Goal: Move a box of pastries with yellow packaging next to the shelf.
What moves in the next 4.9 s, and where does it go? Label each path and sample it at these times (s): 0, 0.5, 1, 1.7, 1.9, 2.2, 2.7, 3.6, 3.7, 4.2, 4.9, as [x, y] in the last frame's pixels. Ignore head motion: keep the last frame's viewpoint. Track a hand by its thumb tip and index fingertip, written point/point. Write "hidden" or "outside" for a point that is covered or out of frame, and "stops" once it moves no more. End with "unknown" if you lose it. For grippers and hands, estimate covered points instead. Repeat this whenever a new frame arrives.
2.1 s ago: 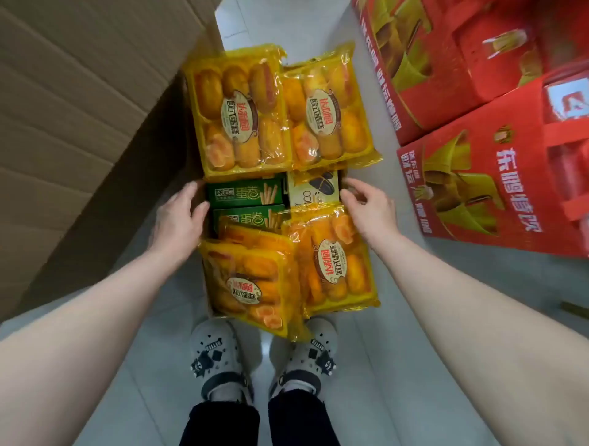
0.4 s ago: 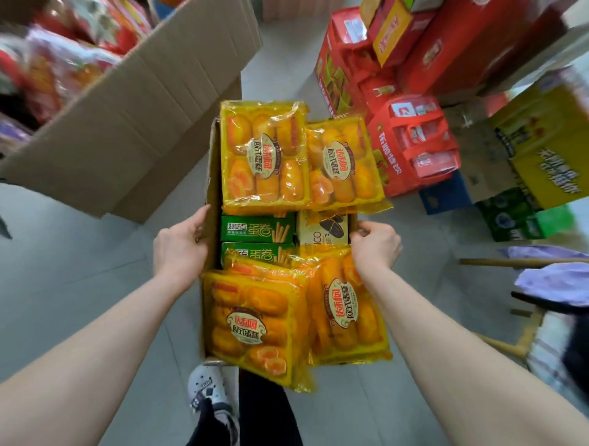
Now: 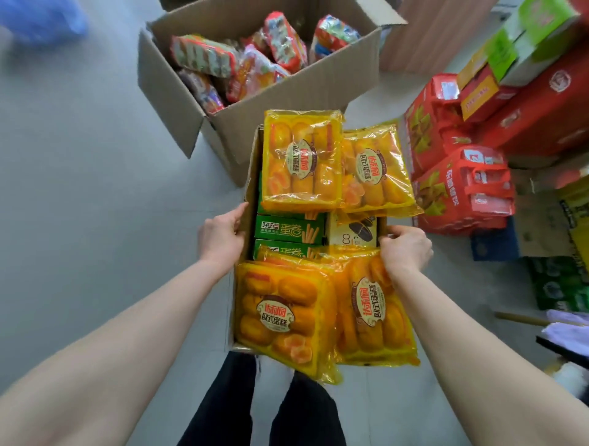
small cardboard box of pastries: [313, 237] [168, 396] outside outside hidden hidden hidden outside outside outside outside
yellow pastry pack: [301, 160] [56, 333] outside hidden hidden hidden hidden outside outside outside outside
yellow pastry pack: [371, 168] [155, 273] outside hidden hidden hidden hidden outside outside outside outside
yellow pastry pack: [278, 315] outside outside outside outside hidden hidden outside outside outside outside
left hand: [243, 227]/[244, 200] outside/[41, 438] outside unknown
right hand: [388, 235]/[386, 227] [256, 320]/[243, 307] outside outside unknown

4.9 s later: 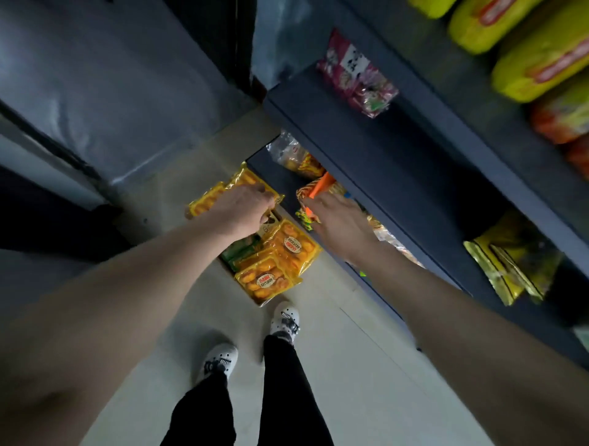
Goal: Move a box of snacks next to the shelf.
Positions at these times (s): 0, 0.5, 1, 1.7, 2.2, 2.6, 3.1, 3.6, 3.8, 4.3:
left hand: [269, 215]/[272, 201] outside unknown
right hand: [313, 220]/[305, 196] outside unknown

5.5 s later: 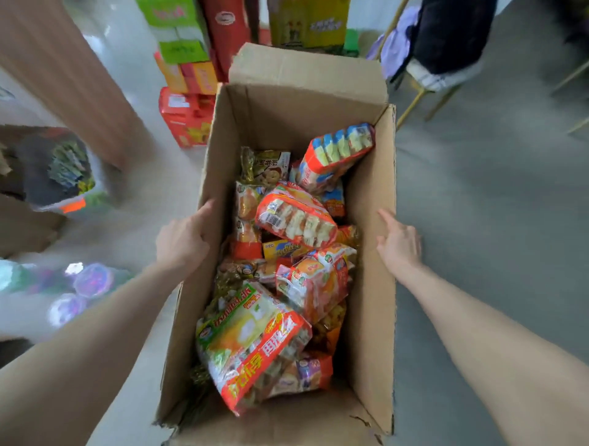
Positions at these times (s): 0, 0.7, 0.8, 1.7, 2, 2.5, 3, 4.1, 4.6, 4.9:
large cardboard box of snacks: [287, 257] [512, 353] [549, 379] outside outside outside outside outside outside outside
left hand: [196, 241]/[211, 198] [575, 288]/outside outside outside outside outside outside outside outside unknown
right hand: [380, 238]/[380, 208] outside outside outside outside outside outside outside outside unknown

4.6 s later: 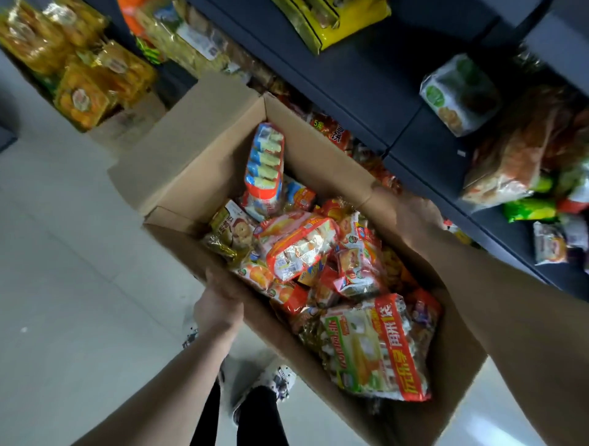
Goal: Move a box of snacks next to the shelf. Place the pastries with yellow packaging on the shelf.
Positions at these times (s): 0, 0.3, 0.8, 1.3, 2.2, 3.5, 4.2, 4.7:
large cardboard box of snacks: [308, 262] [324, 257] [334, 254] stops
yellow pastry pack: [28, 35] [28, 35] [28, 35] [28, 35] [28, 35] [34, 39] [3, 7] outside
yellow pastry pack: [69, 16] [69, 16] [69, 16] [69, 16] [69, 16] [65, 13] outside outside

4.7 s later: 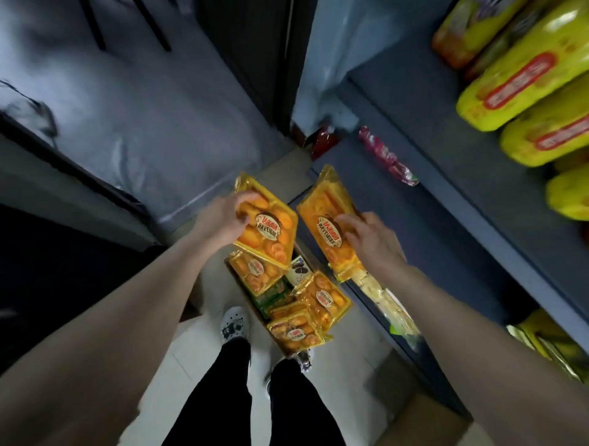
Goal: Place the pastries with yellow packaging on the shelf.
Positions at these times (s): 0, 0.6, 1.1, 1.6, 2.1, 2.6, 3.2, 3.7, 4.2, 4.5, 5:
yellow pastry pack: [266, 225] [260, 47] hidden hidden hidden hidden outside hidden hidden hidden hidden
yellow pastry pack: [330, 228] [447, 112] hidden hidden hidden hidden hidden hidden hidden hidden hidden
left hand: [250, 213]/[258, 193] outside unknown
right hand: [346, 231]/[335, 218] [525, 76]/[478, 46] unknown

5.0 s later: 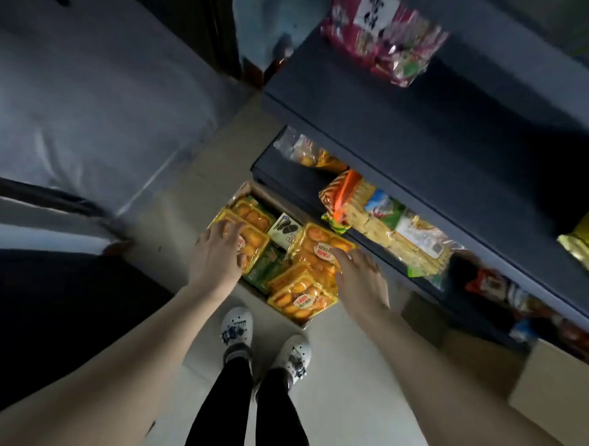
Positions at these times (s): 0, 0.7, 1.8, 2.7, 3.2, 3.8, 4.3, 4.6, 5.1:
yellow pastry pack: [239, 241] [235, 240] [254, 252] hidden hidden hidden hidden hidden hidden
yellow pastry pack: [302, 300] [297, 297] [359, 281] hidden hidden hidden hidden hidden hidden
left hand: [246, 255]/[244, 223] [242, 257]/[255, 224] [242, 235]/[254, 210] unknown
right hand: [341, 271]/[333, 244] [300, 291]/[300, 261] [371, 276]/[358, 262] unknown

